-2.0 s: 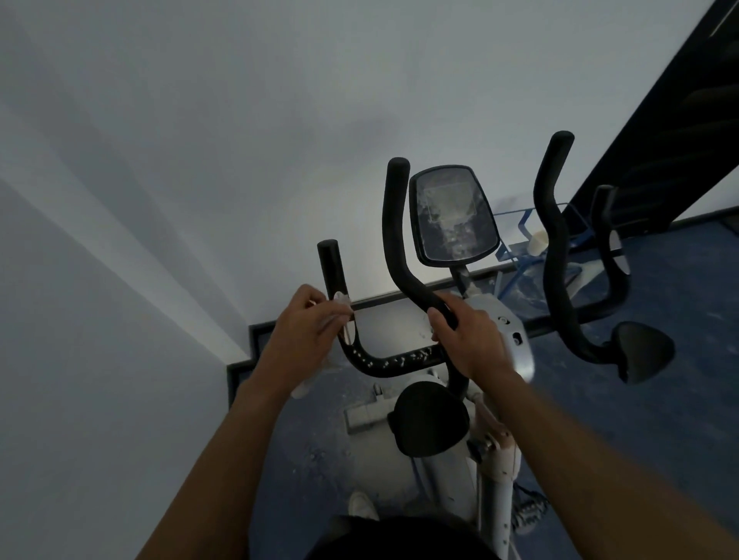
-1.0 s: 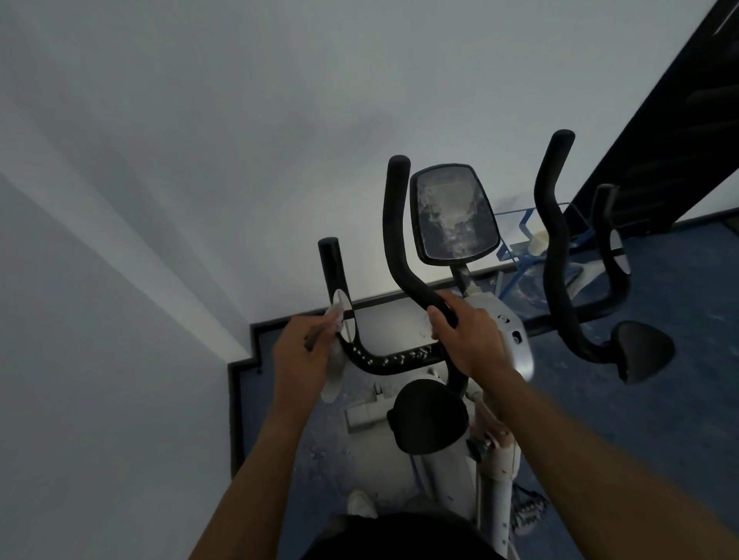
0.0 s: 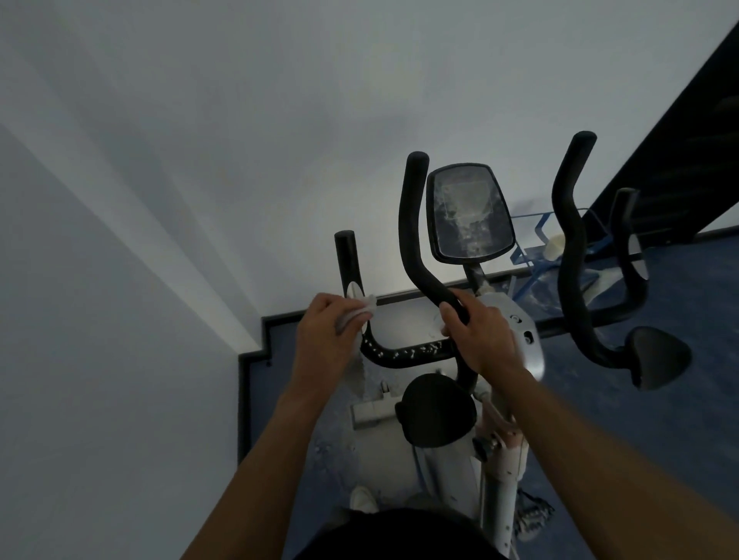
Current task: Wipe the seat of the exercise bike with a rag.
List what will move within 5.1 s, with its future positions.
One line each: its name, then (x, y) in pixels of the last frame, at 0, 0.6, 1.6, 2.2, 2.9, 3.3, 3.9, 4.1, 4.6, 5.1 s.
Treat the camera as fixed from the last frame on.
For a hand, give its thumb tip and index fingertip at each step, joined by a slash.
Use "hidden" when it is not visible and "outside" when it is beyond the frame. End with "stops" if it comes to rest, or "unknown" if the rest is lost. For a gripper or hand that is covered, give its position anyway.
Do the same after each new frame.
white rag: (357, 329) (359, 334) (361, 371) (372, 353) (375, 350) (378, 338) (367, 343) (377, 345) (384, 344) (390, 344)
left hand: (367, 317)/(362, 306) (363, 328)/(368, 322) (360, 356)/(361, 337) (373, 361)/(373, 344) (377, 364)/(376, 345) (378, 338)/(379, 328) (362, 354)/(376, 336) (363, 357)/(378, 343) (384, 342)/(391, 335) (391, 339)/(396, 334)

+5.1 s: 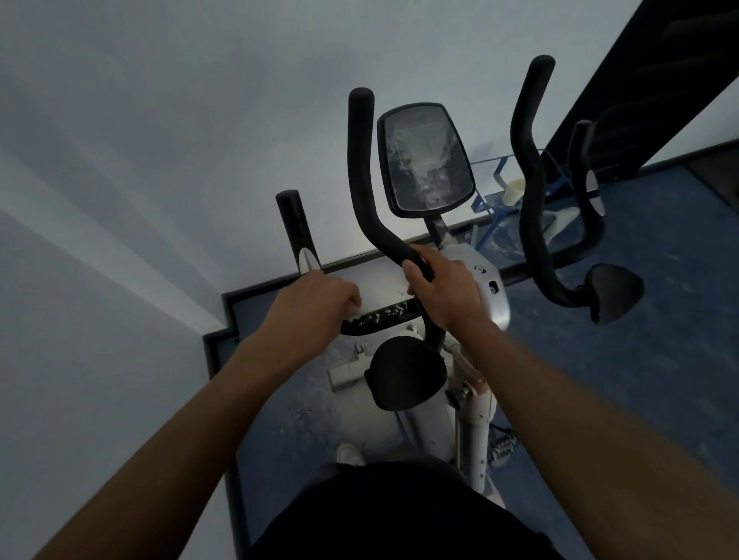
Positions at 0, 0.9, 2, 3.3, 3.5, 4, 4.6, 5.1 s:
white rag: (353, 311) (373, 330) (384, 308) (408, 306) (381, 318) (404, 309) (408, 308) (396, 308)
left hand: (353, 306)/(358, 299) (359, 350)/(369, 335) (373, 306)/(376, 307) (406, 301)/(409, 301) (384, 305)/(386, 310) (399, 309)/(405, 305) (424, 313)/(414, 300) (407, 293)/(399, 294)
right hand: (406, 260)/(407, 248) (407, 260)/(409, 250) (406, 260)/(409, 249) (418, 250)/(409, 257) stops

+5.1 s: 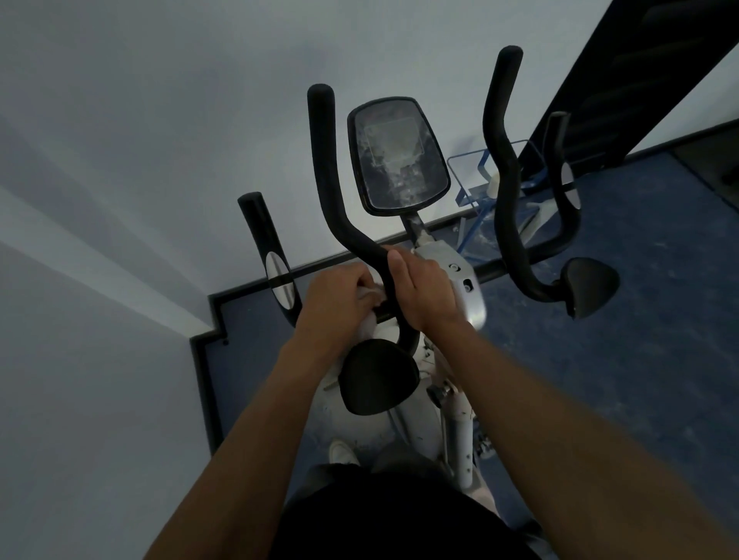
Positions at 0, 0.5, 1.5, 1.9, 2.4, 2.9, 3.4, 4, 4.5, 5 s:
white rag: (368, 309) (314, 337) (572, 558) outside outside outside outside outside outside outside
left hand: (380, 294)/(371, 295) (324, 341)/(313, 338) (530, 508)/(540, 520) outside outside outside outside outside outside outside
right hand: (393, 251)/(384, 259) (392, 251)/(384, 267) (556, 543)/(584, 509) outside outside outside outside outside outside outside

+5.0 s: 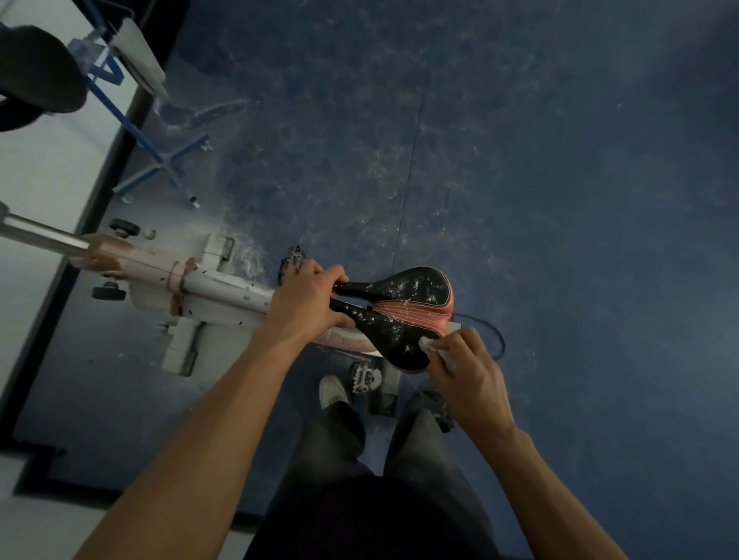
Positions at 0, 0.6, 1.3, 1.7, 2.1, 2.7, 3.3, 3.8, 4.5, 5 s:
white rag: (433, 346) (449, 342) (453, 359) (436, 357) (405, 333) (411, 328) (400, 341) (395, 355) (436, 341) (384, 336)
right hand: (430, 350)/(437, 349) (420, 331)/(421, 325) (416, 347)/(417, 339) (411, 348)/(417, 345) (402, 331)/(407, 333) (408, 325)/(413, 329) (399, 340)/(408, 348) (395, 355)/(401, 357) (375, 319)/(377, 318) (381, 331)/(382, 331)

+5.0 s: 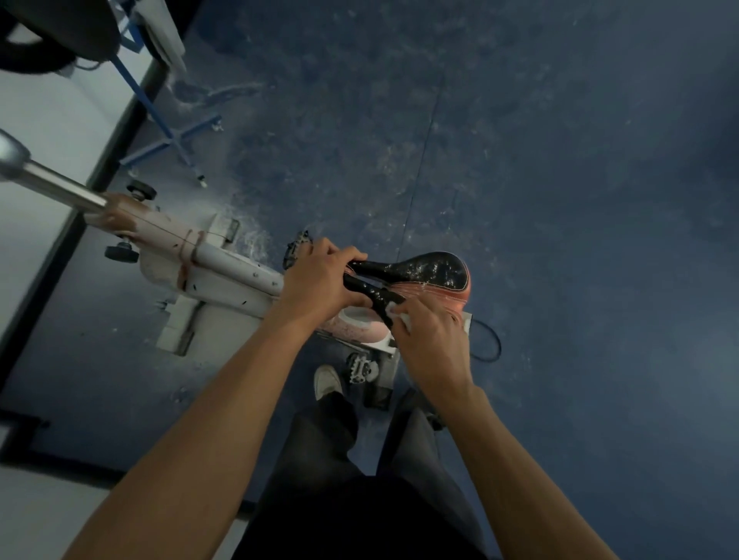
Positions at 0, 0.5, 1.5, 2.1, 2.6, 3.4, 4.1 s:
white rag: (401, 315) (400, 330) (358, 357) (308, 285) (343, 268) (342, 251) (360, 270)
left hand: (376, 300)/(362, 255) (372, 304)/(355, 247) (338, 319)/(350, 314) (309, 264)/(307, 258) (335, 274)/(342, 261) (328, 263)/(340, 245) (358, 284)/(365, 263)
right hand: (399, 311)/(399, 311) (399, 324)/(406, 334) (368, 354)/(378, 319) (402, 318)/(466, 290) (404, 319)/(467, 287) stops

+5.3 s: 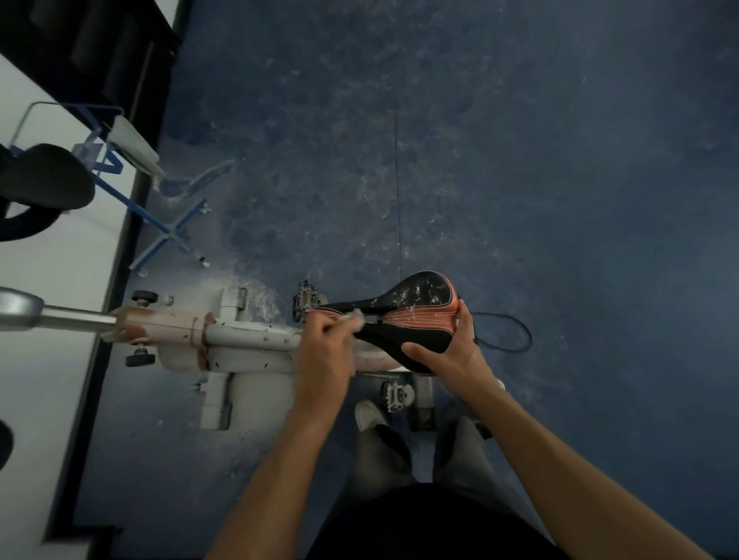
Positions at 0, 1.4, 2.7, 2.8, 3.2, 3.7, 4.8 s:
white rag: (352, 321) (422, 340) (426, 281) (429, 298) (436, 302) (433, 285) (430, 298)
left hand: (359, 336)/(361, 315) (406, 334)/(407, 332) (455, 312)/(379, 335) (456, 311)/(379, 335) (461, 303)/(380, 329) (460, 317)/(378, 335) (446, 304)/(391, 358)
right hand: (399, 347)/(451, 295) (422, 348)/(407, 315) (426, 282)/(414, 274) (427, 300)/(417, 293) (431, 302)/(429, 298) (435, 284)/(429, 284) (434, 301)/(429, 303)

